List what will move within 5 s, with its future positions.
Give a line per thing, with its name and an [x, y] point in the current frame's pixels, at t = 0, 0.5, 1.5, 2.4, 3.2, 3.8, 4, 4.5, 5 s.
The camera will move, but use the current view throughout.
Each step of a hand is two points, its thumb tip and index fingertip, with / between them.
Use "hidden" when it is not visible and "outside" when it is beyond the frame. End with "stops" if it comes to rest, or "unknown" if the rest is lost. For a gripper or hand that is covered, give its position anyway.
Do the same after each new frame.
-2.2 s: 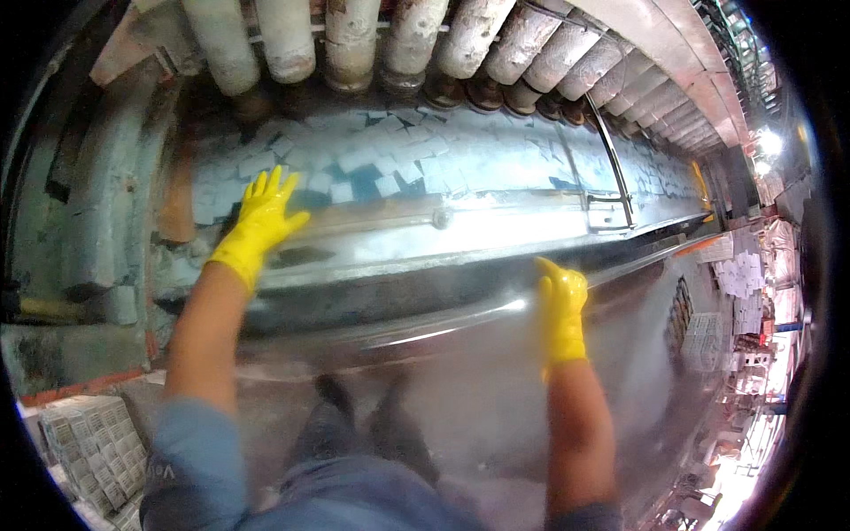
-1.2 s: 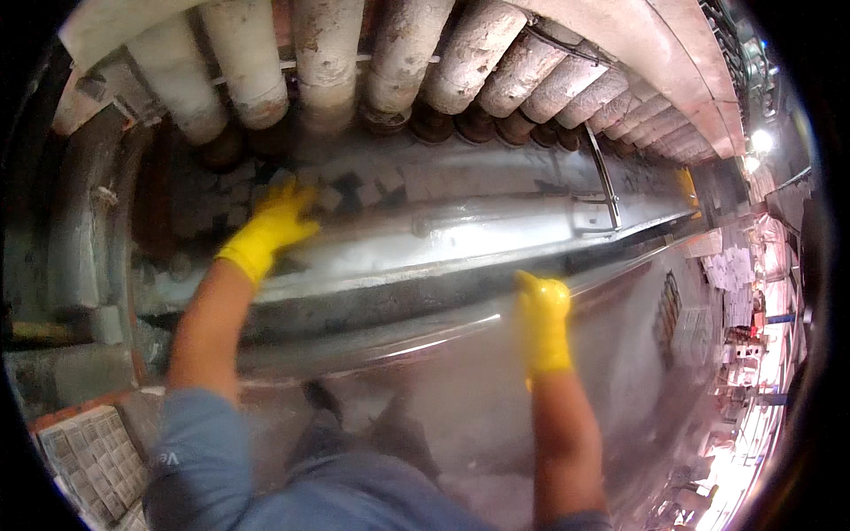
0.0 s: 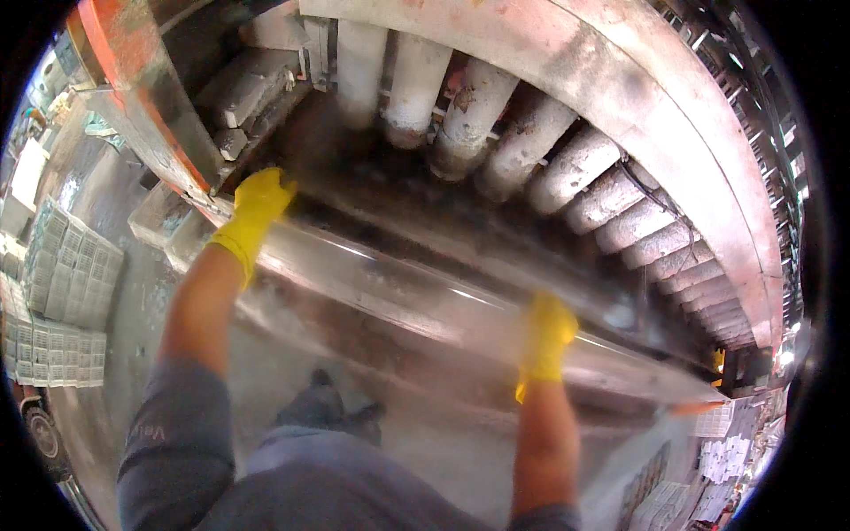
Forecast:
left hand: [296, 183]/[278, 175] [308, 181]/[290, 177] [296, 204]/[280, 195] [286, 222]/[270, 213] [274, 242]/[259, 230] [274, 239]/[256, 232] [277, 232]/[259, 225] [285, 218]/[269, 209] [291, 208]/[274, 200]
right hand: [538, 295]/[543, 297] [551, 281]/[557, 281] [554, 309]/[584, 307] [542, 328]/[569, 327] [532, 352]/[552, 355] [535, 351]/[556, 353] [539, 342]/[560, 344] [546, 325]/[567, 325] [551, 313]/[571, 313]

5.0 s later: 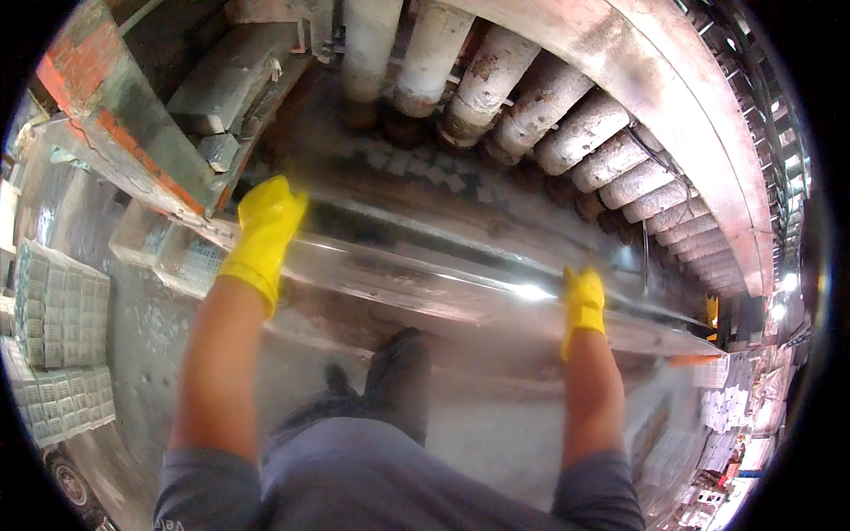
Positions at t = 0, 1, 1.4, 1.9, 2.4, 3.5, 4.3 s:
left hand: [304, 195]/[282, 189] [317, 160]/[295, 159] [319, 158]/[295, 156] [309, 183]/[286, 178] [306, 194]/[283, 186] [294, 231]/[272, 224] unknown
right hand: [566, 269]/[583, 268] [568, 240]/[583, 238] [567, 246]/[582, 242] [567, 264]/[583, 263] [565, 271]/[582, 268] [559, 305]/[576, 306] [559, 311]/[576, 309]

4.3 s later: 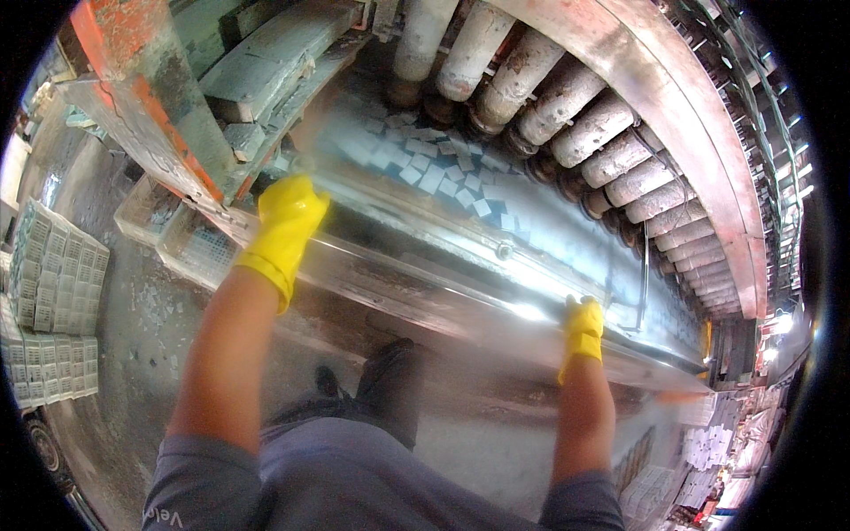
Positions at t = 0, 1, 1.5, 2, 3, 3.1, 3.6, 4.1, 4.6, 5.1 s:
right hand: [568, 297]/[583, 298] [575, 265]/[588, 265] [587, 253]/[592, 258] [595, 230]/[598, 233] [576, 242]/[585, 245] [575, 242]/[585, 245] [575, 253]/[586, 256] [571, 272]/[582, 272] [568, 286]/[579, 287] [566, 299]/[577, 299]

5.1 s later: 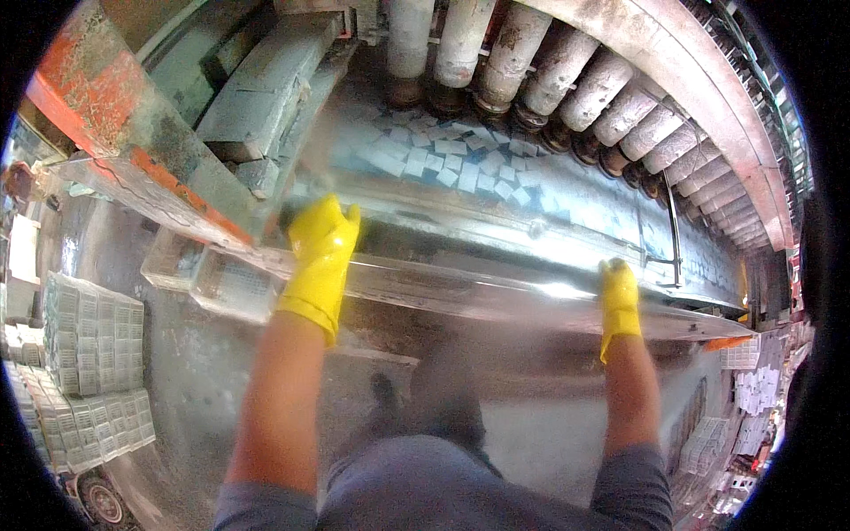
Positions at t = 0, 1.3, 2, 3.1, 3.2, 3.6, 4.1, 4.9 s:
left hand: [355, 208]/[331, 200] [355, 242]/[330, 236] [362, 204]/[335, 195] [381, 163]/[351, 157] [382, 166]/[352, 161] [366, 186]/[338, 181] [353, 206]/[328, 199] [365, 250]/[344, 233]
right hand: [602, 262]/[612, 260] [625, 300]/[638, 297] [619, 264]/[629, 262] [622, 215]/[629, 222] [622, 222]/[631, 226] [617, 244]/[625, 247] [617, 256]/[625, 255] [582, 309]/[588, 297]

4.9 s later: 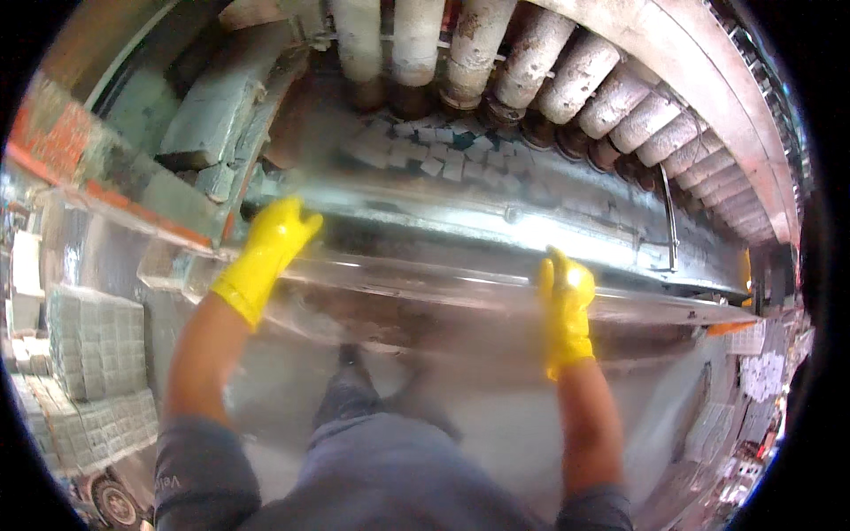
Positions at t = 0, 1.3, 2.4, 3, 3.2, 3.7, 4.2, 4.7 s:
bunch of small white square tiles: [405, 150] [368, 175] [401, 151] stops
left hand: [319, 219]/[301, 206] [347, 188]/[342, 162] [298, 192]/[283, 182] [297, 141]/[277, 142] [298, 132]/[278, 133] [296, 120]/[277, 123] [290, 141]/[272, 143] [284, 163]/[266, 162]
right hand: [547, 261]/[553, 248] [549, 307]/[563, 288] [549, 237]/[557, 220] [625, 197]/[627, 204] [622, 195]/[628, 202] [614, 186]/[622, 193] [615, 205]/[625, 209] [615, 227]/[624, 227]

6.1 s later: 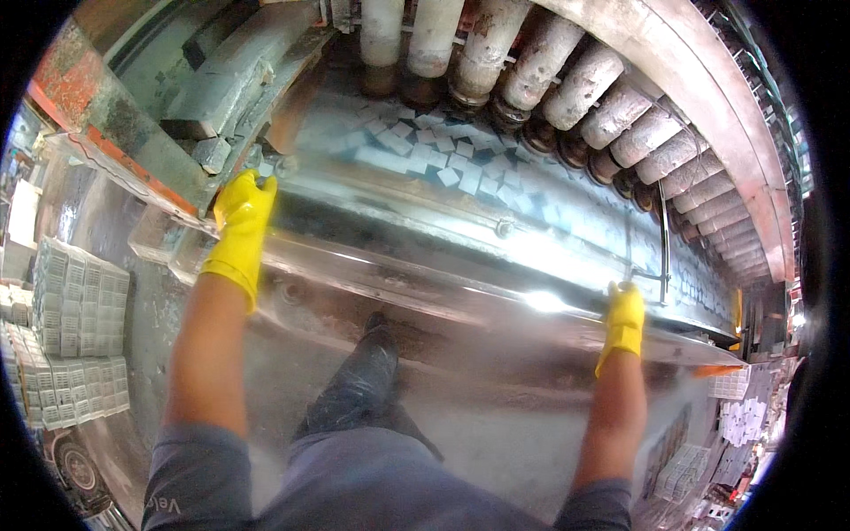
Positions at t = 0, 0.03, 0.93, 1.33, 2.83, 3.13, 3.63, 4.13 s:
bunch of small white square tiles: [405, 146] [405, 146] [405, 146] [405, 146] hidden hidden [336, 136] [348, 143]
left hand: [271, 177]/[255, 174] [271, 179]/[255, 175] [268, 173]/[251, 169] [273, 156]/[256, 154] [319, 123]/[309, 115] [335, 102]/[327, 93] [328, 112]/[320, 108] [318, 129]/[309, 118]
right hand: [611, 281]/[621, 282] [612, 283]/[621, 283] [610, 272]/[619, 274] [614, 259]/[624, 260] [542, 179]/[547, 174] [545, 186]/[553, 180] [543, 201]/[556, 185] [545, 235]/[558, 213]

